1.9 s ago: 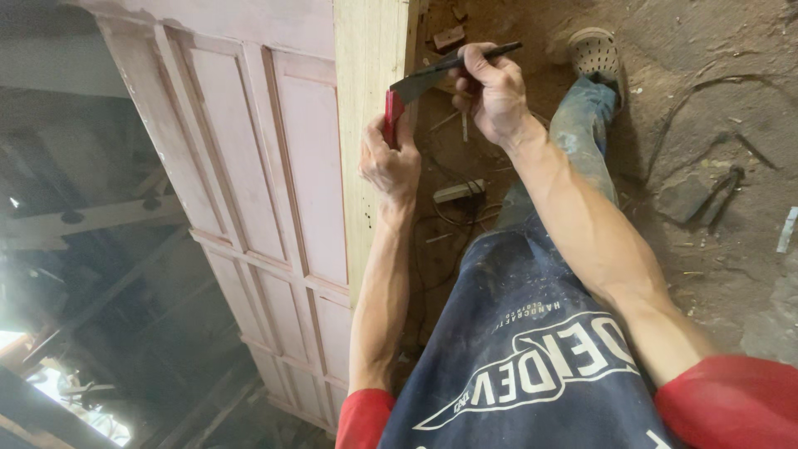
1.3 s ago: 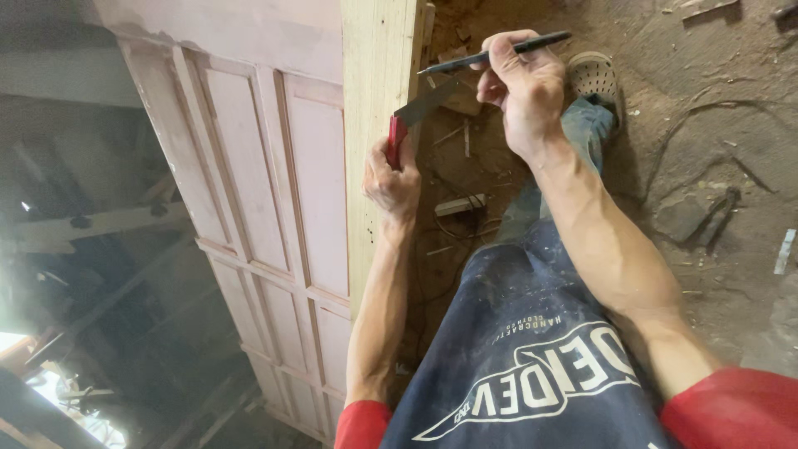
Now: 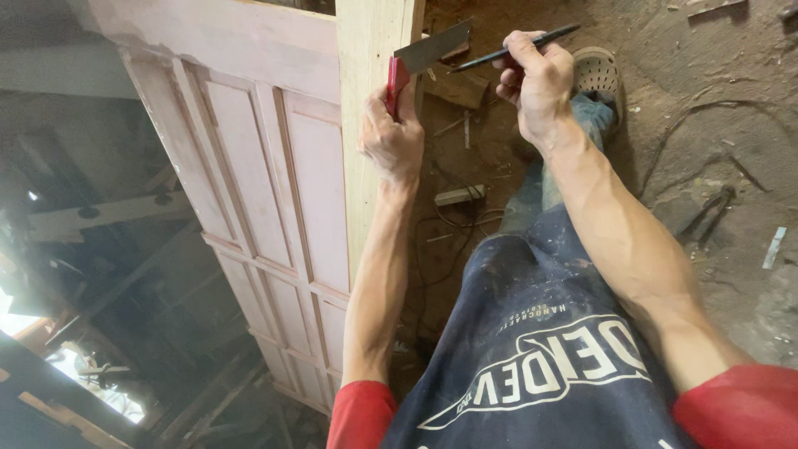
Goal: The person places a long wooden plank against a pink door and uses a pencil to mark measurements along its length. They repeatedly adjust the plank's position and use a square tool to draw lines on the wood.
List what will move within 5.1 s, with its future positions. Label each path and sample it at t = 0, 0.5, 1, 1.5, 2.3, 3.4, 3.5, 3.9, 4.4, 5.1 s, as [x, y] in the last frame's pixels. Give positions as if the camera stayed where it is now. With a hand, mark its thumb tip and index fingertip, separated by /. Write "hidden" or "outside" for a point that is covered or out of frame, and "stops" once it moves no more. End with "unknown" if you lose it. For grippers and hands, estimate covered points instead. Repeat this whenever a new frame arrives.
try square with red handle and steel blade: [409, 60] [406, 58] [411, 55] [468, 195] [447, 290] [511, 380] [515, 390] [514, 417] [498, 433] [396, 419]
black pencil: [515, 49] [479, 22] [482, 39] [625, 122] [477, 153] [451, 284] [455, 294] [445, 335] [417, 378] [412, 361]
left hand: [411, 84]/[389, 87] [406, 85]/[387, 84] [408, 86]/[391, 86] [455, 209]/[443, 207] [457, 304]/[454, 309] [526, 391]/[533, 389] [528, 399]/[535, 398] [527, 427]/[535, 424] [506, 442]/[515, 440] [399, 427]/[396, 428]
right hand: [516, 34]/[511, 44] [487, 7]/[483, 25] [522, 17]/[500, 42] [612, 111]/[601, 130] [477, 173]/[475, 165] [449, 293]/[458, 283] [451, 302]/[459, 293] [445, 345]/[451, 331] [420, 388]/[423, 378] [406, 365]/[411, 357]

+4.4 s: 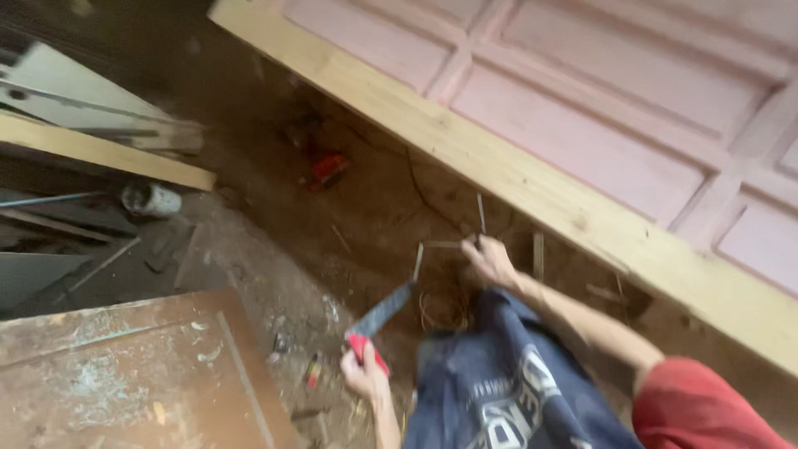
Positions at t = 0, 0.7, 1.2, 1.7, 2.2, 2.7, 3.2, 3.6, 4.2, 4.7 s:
try square with red handle and steel blade: [368, 326] [421, 192] [505, 236] [618, 268] [623, 266] [621, 268] [629, 271] [627, 268] [607, 324] [591, 314]
black pencil: [479, 244] [487, 233] [511, 338] [559, 391] [578, 380] [541, 356] [539, 356] [529, 359] [592, 338] [575, 340]
left hand: [367, 343]/[359, 348] [406, 192]/[401, 184] [493, 224]/[498, 212] [604, 259]/[608, 247] [609, 254]/[614, 245] [606, 255]/[611, 245] [612, 260]/[621, 249] [609, 256]/[618, 246] [575, 307]/[587, 304] [570, 296]/[581, 292]
right hand: [465, 247]/[469, 248] [483, 223]/[484, 227] [515, 326]/[510, 324] [566, 385]/[556, 379] [584, 374]/[576, 369] [550, 352]/[543, 348] [548, 353]/[542, 347] [538, 356]/[527, 348] [585, 314]/[589, 316] [568, 311]/[569, 318]

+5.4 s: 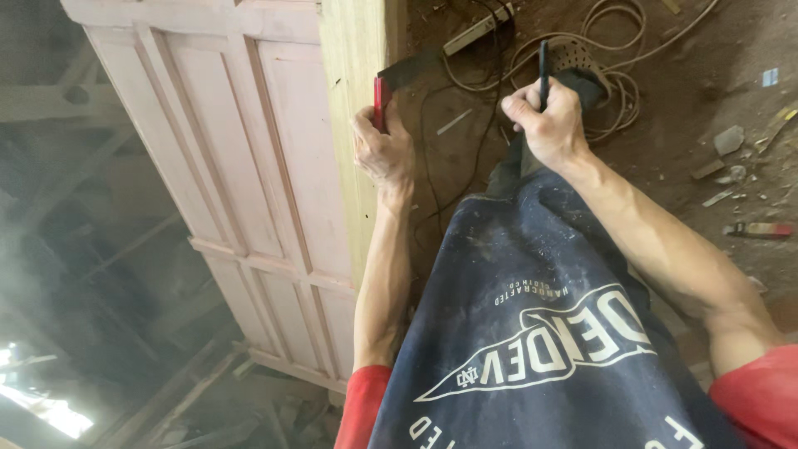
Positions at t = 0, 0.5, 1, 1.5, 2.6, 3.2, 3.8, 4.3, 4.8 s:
try square with red handle and steel blade: [393, 76] [391, 68] [392, 67] [392, 67] [389, 68] [389, 61] stops
black pencil: [544, 81] [565, 61] [540, 71] [490, 45] [469, 13] [505, 36] [476, 33] [450, 21] [461, 16]
right hand: [508, 101]/[538, 114] [545, 68]/[538, 89] [557, 46]/[530, 80] [486, 38]/[483, 42] [468, 4]/[460, 19] [501, 26]/[495, 35] [472, 26]/[468, 38] [451, 11]/[447, 24] [448, 8]/[447, 21]

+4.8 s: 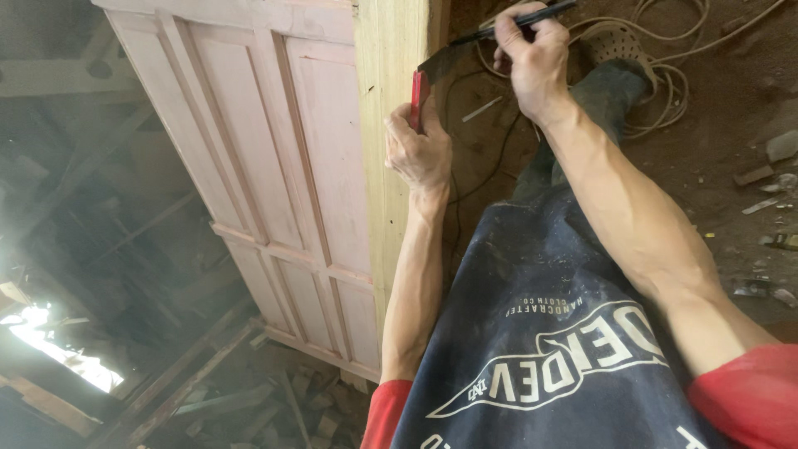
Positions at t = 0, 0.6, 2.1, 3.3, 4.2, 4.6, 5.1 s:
try square with red handle and steel blade: [430, 69] [432, 64] [430, 44] [431, 42] [432, 32] stops
black pencil: [511, 24] [549, 20] [514, 2] outside outside outside [547, 6]
left hand: [429, 98]/[411, 108] [432, 91]/[411, 101] [431, 72]/[409, 84] stops
right hand: [498, 16]/[494, 27] [542, 9]/[535, 21] outside/[512, 13] outside outside outside/[551, 0] outside/[538, 7]

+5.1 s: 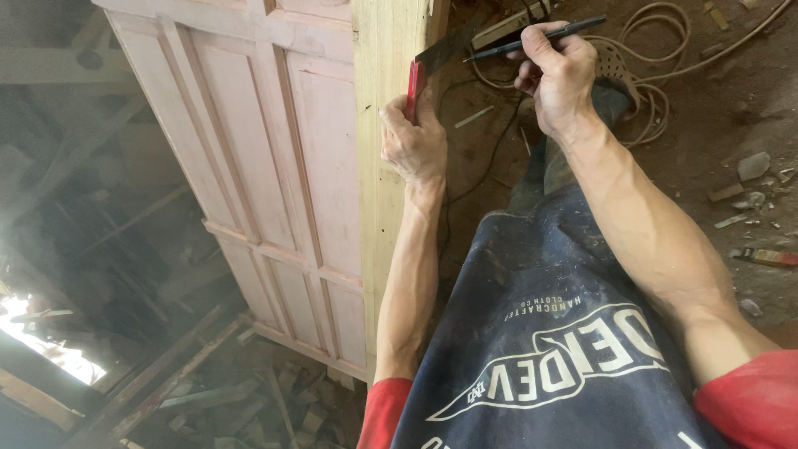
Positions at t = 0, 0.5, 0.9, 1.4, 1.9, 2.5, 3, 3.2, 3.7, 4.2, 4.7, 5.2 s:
try square with red handle and steel blade: [428, 59] [428, 58] [428, 59] [428, 59] [427, 59] [428, 59] [446, 219] [451, 253] [472, 323] [439, 370] [388, 350] [395, 329]
black pencil: [534, 40] [526, 40] [521, 41] [514, 36] [483, 30] [503, 22] [623, 12] [514, 40] [387, 274] [401, 309] [372, 300] [446, 318]
left hand: [427, 90]/[407, 102] [427, 89]/[407, 101] [429, 89]/[407, 99] [428, 89]/[407, 100] [428, 89]/[408, 100] [427, 89]/[410, 98] [451, 236]/[441, 247] [463, 270]/[456, 281] [485, 333]/[485, 343] [449, 378]/[446, 387] [394, 356]/[389, 361] [395, 332]/[389, 337]
right hand: [532, 31]/[526, 39] [522, 31]/[516, 38] [517, 33]/[512, 39] [513, 27]/[505, 34] [496, 18]/[490, 39] outside/[524, 16] [602, 32]/[605, 42] [509, 81]/[510, 72] [398, 290]/[396, 284] [403, 320]/[401, 314] [372, 310]/[373, 306] [431, 318]/[433, 315]

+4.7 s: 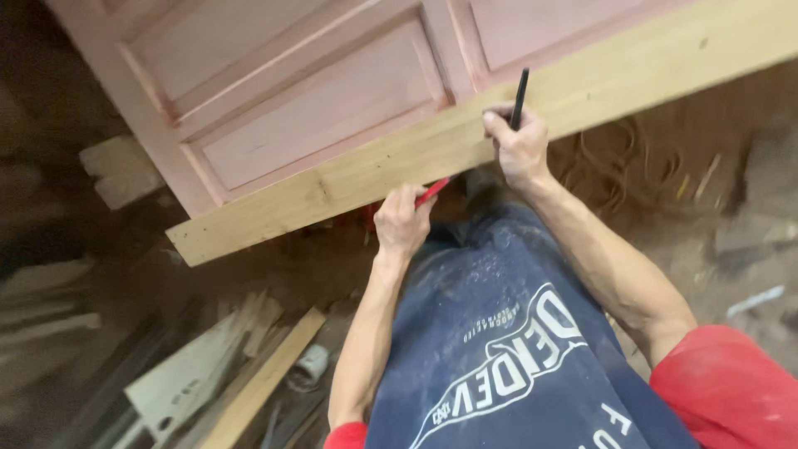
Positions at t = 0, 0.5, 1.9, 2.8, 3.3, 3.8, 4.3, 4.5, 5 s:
try square with red handle and steel blade: [440, 186] [462, 170] [458, 164] stops
black pencil: [517, 106] [601, 205] [501, 211] [489, 187] [520, 207] [511, 206] [501, 190] [494, 179] [538, 206]
left hand: [434, 200]/[425, 200] [454, 175]/[445, 173] [439, 172]/[429, 167] stops
right hand: [491, 120]/[490, 117] [572, 192]/[572, 191] [510, 210]/[501, 208] [497, 187]/[492, 184] [529, 209]/[519, 204] [521, 208]/[513, 204] [511, 194]/[502, 189] [505, 181]/[498, 178] [545, 209]/[534, 206]

